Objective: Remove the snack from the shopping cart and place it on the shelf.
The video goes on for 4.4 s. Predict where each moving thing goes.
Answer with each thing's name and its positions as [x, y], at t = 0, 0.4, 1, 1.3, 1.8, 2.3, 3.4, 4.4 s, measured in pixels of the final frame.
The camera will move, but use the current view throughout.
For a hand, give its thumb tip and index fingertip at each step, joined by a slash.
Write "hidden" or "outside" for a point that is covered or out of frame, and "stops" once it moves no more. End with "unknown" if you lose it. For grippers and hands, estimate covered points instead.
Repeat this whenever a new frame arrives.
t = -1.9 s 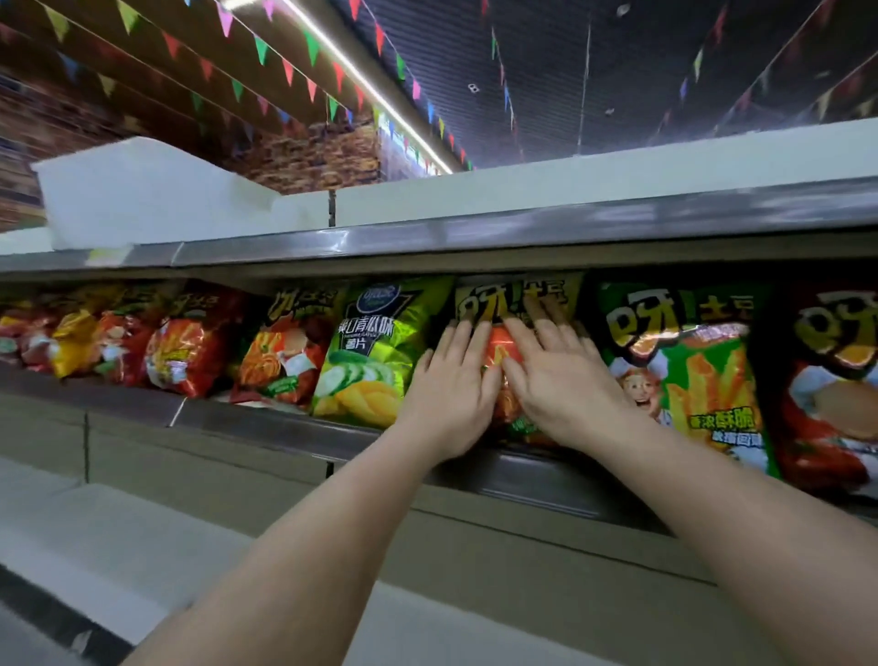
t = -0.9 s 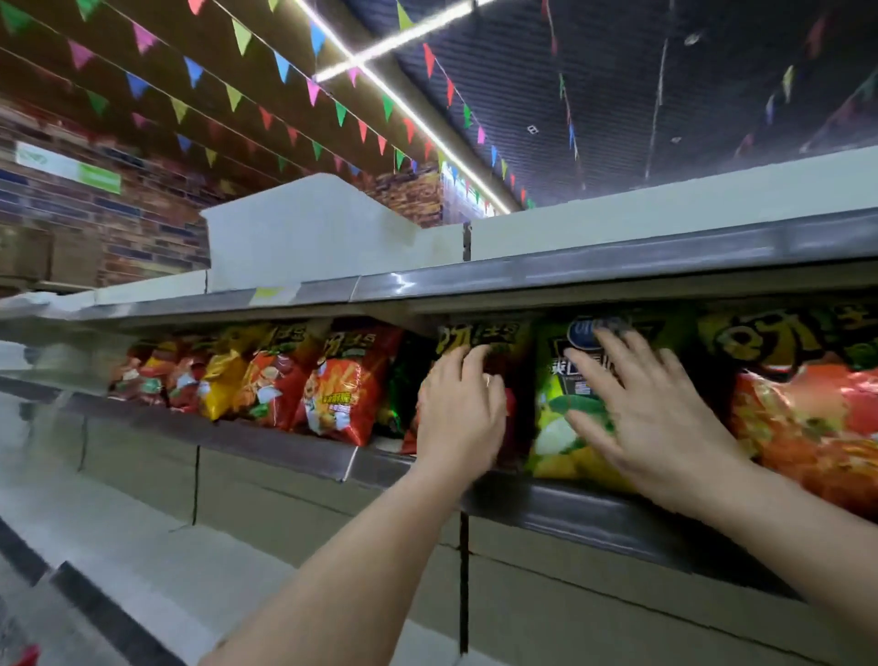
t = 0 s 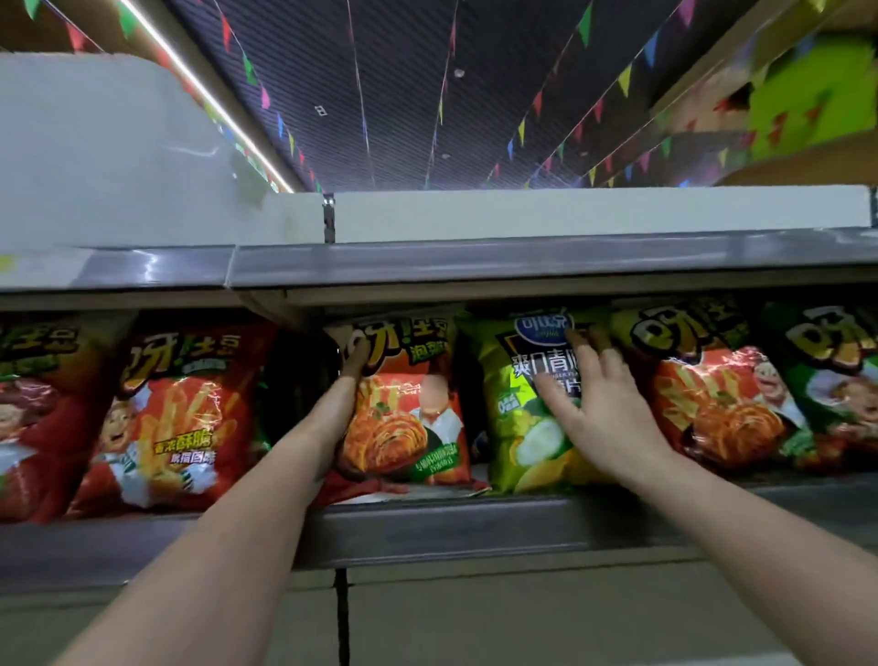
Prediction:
green cucumber chip bag: [543, 398] [551, 397] [546, 400] [547, 397] [523, 392] [523, 392] [523, 392] hidden
red tomato-flavor potato stick bag: [178, 415] [178, 415] [178, 415] [178, 415] [178, 415] [178, 415] [203, 417] [229, 418]
orange kimchi-flavor potato stick bag: [34, 416] [34, 416] [34, 416] [34, 416] [34, 416] [34, 416] [67, 414] [109, 414]
left hand: [374, 334]/[409, 371] [365, 326]/[343, 343] [414, 353]/[394, 396] [402, 359]/[351, 357] [193, 399]/[182, 379] outside outside/[38, 384] outside
right hand: [536, 373]/[567, 330] [551, 349]/[584, 311] [548, 354]/[591, 324] [544, 364]/[580, 318] [313, 411]/[310, 363] [265, 360]/[283, 362] [250, 341]/[241, 390] [241, 347]/[266, 385]

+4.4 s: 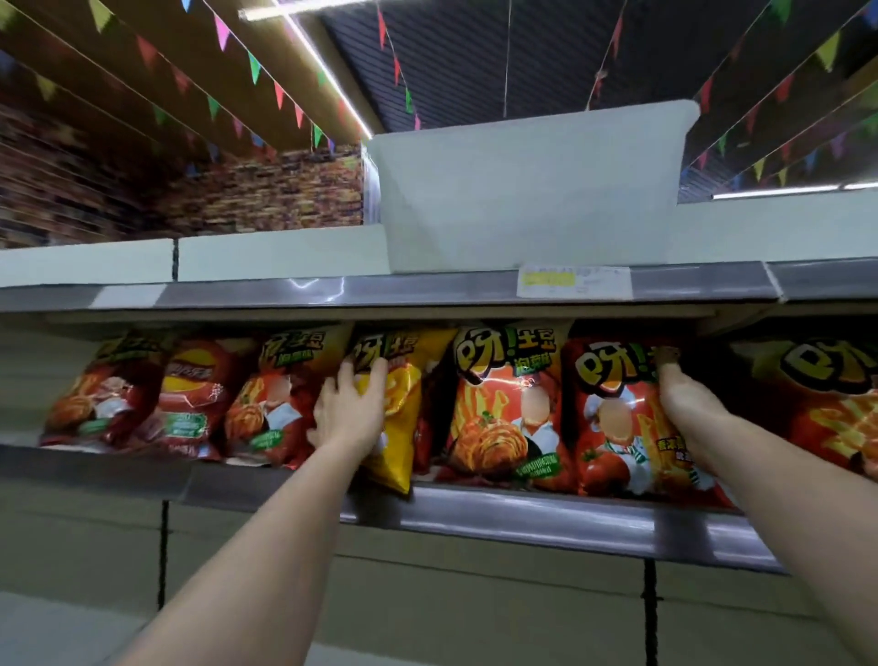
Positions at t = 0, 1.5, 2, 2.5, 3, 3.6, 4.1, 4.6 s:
red tomato-flavor potato stick bag: [634, 419] [615, 413] [615, 413] [615, 413] [615, 413] [615, 413] hidden hidden
yellow potato stick bag: [392, 402] [386, 395] [388, 397] [388, 397] [409, 396] [445, 400] [480, 403] [480, 403]
left hand: [375, 359]/[342, 358] [462, 418]/[416, 372] [348, 436]/[318, 398] [273, 452]/[249, 411] [309, 387]/[296, 352] [321, 395]/[314, 371] [212, 391]/[211, 358] [207, 386]/[209, 353]
right hand: [660, 354]/[648, 390] [491, 411]/[513, 361] [410, 450]/[404, 390] [366, 456]/[368, 402] [325, 400]/[353, 353] [317, 407]/[360, 367] [199, 407]/[245, 355] [226, 401]/[257, 361]

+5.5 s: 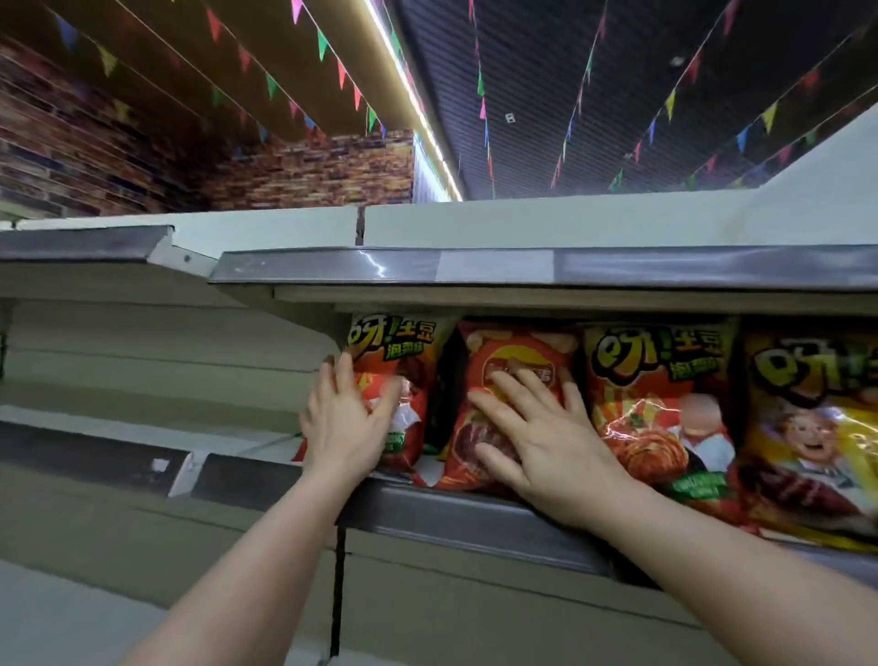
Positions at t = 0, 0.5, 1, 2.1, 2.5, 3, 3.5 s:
orange kimchi-flavor potato stick bag: [384, 395] [380, 393] [404, 397] [396, 398] [401, 398] [397, 396] [400, 389]
red Lay's chip bag: [508, 408] [511, 415] [511, 415] [518, 397] [527, 398] [531, 401] [518, 411]
left hand: [395, 376]/[339, 346] [361, 354]/[345, 376] [382, 345]/[362, 388] [373, 334]/[402, 373] [372, 338]/[396, 385] [370, 332]/[403, 378] [488, 367]/[446, 331]
right hand: [482, 444]/[459, 381] [720, 370]/[739, 342] [733, 399]/[760, 384] [423, 438]/[411, 363] [412, 427]/[411, 366] [409, 421]/[416, 367] [527, 418]/[535, 375]

